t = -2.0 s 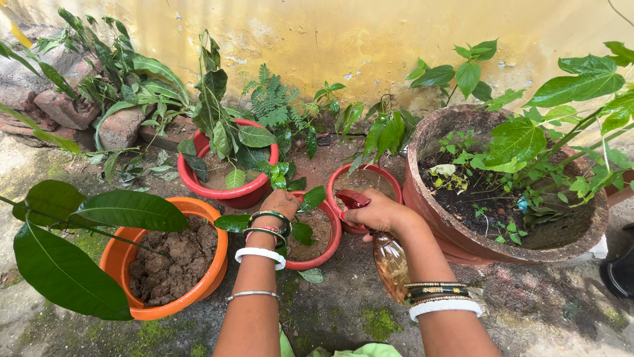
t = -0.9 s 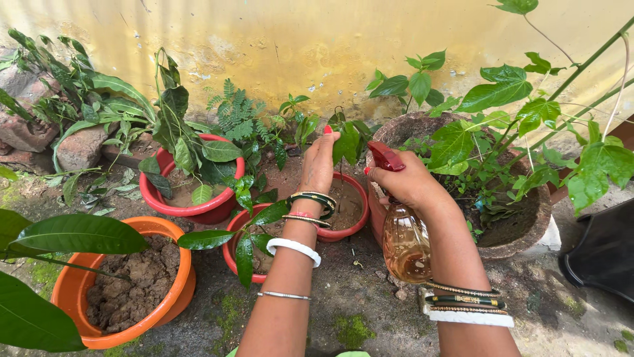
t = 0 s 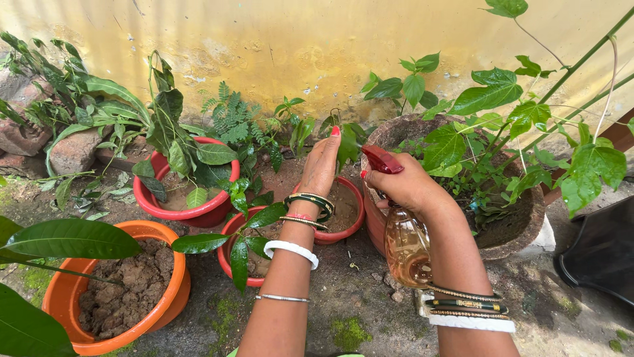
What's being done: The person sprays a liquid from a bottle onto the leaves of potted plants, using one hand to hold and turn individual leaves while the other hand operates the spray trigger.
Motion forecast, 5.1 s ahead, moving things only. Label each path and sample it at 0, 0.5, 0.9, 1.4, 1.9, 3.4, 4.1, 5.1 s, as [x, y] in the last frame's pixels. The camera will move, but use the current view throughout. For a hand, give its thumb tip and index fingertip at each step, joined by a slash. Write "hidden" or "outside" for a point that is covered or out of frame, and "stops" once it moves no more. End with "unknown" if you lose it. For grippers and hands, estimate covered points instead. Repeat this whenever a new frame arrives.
amber spray bottle with red trigger: [404, 230] [408, 225] [390, 228] [331, 243] [215, 316] [145, 336] [171, 339] [193, 330]
left hand: [334, 134]/[339, 142] [333, 132]/[337, 141] [314, 127]/[322, 136] [200, 141]/[234, 145] [51, 241]/[72, 245] [44, 250]/[11, 248] [56, 253]/[37, 250] [68, 259]/[71, 257]
right hand: [365, 176]/[365, 169] [370, 170]/[369, 165] [345, 169]/[351, 162] [273, 178]/[278, 161] [127, 269]/[142, 240] [59, 297]/[75, 268] [65, 316]/[90, 297] [100, 301]/[112, 284]

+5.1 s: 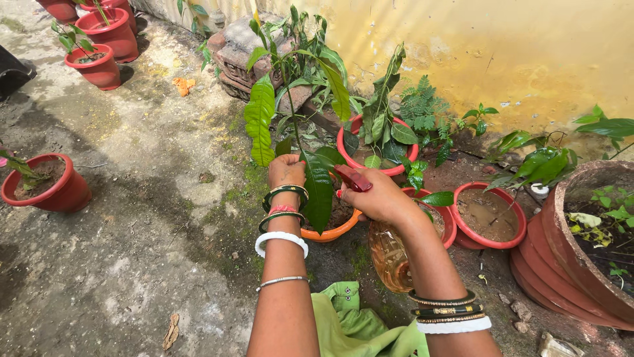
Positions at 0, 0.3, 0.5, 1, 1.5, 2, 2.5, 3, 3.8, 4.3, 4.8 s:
amber spray bottle with red trigger: [388, 243] [391, 244] [392, 244] [380, 242] [375, 241] [375, 238] [389, 223] [404, 223] [404, 228] [409, 231] [409, 235]
long wavy light-green mango leaf: [260, 119] [260, 119] [260, 119] [260, 119] [237, 102] [266, 122] [291, 120] [303, 122] [299, 124] [293, 123] [290, 124]
left hand: [303, 162]/[303, 162] [304, 163]/[301, 161] [303, 163]/[300, 161] [287, 153]/[273, 154] [239, 122]/[232, 131] [257, 123]/[242, 118] [290, 128]/[282, 119] [289, 117]/[290, 113] [294, 122]/[288, 110] [289, 121]/[283, 109] [284, 122]/[278, 110]
right hand: [341, 195]/[346, 188] [344, 195]/[351, 190] [347, 196]/[348, 187] [334, 192]/[343, 187] [330, 194]/[339, 185] [328, 191]/[333, 179] [340, 167]/[345, 157] [344, 164]/[355, 150] [350, 164]/[356, 157] [350, 177]/[344, 148] [349, 186]/[338, 154]

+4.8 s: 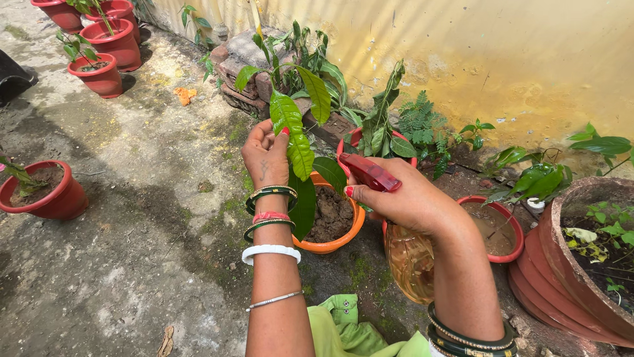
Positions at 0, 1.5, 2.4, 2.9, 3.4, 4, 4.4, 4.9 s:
amber spray bottle with red trigger: [408, 245] [410, 250] [407, 240] [415, 237] [445, 243] [431, 236] [413, 226] [406, 230]
long wavy light-green mango leaf: [292, 134] [286, 132] [239, 115] [243, 143] stops
broad light-green mango leaf: [316, 95] [316, 95] [316, 95] [316, 95] [320, 109] [323, 124] [327, 155] [291, 150]
left hand: [286, 131]/[280, 120] [281, 131]/[276, 121] [254, 123]/[233, 114] [343, 132]/[325, 106] [308, 57]/[290, 46] [299, 109]/[295, 85] [293, 125]/[286, 105] [286, 129]/[280, 114]
right hand: [350, 196]/[339, 164] [354, 206]/[344, 183] [354, 190]/[358, 162] [368, 179]/[370, 163] [401, 178]/[405, 166] [383, 174]/[386, 143] [363, 174]/[369, 153] [350, 187]/[347, 158]

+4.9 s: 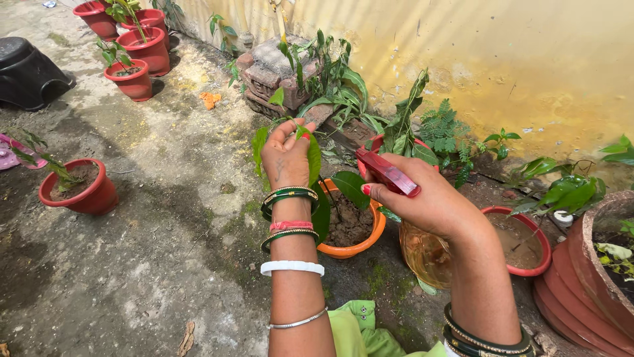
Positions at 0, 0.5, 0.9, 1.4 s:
amber spray bottle with red trigger: [423, 238] [429, 242] [444, 246] [436, 242]
broad light-green mango leaf: [312, 156] [324, 158] [327, 159] [328, 148]
left hand: [307, 135]/[302, 120] [317, 127]/[313, 111] [314, 125]/[314, 114] [322, 130]/[326, 124]
right hand: [369, 194]/[366, 165] [376, 199]/[371, 166] [389, 201]/[384, 168] [384, 189]/[381, 168]

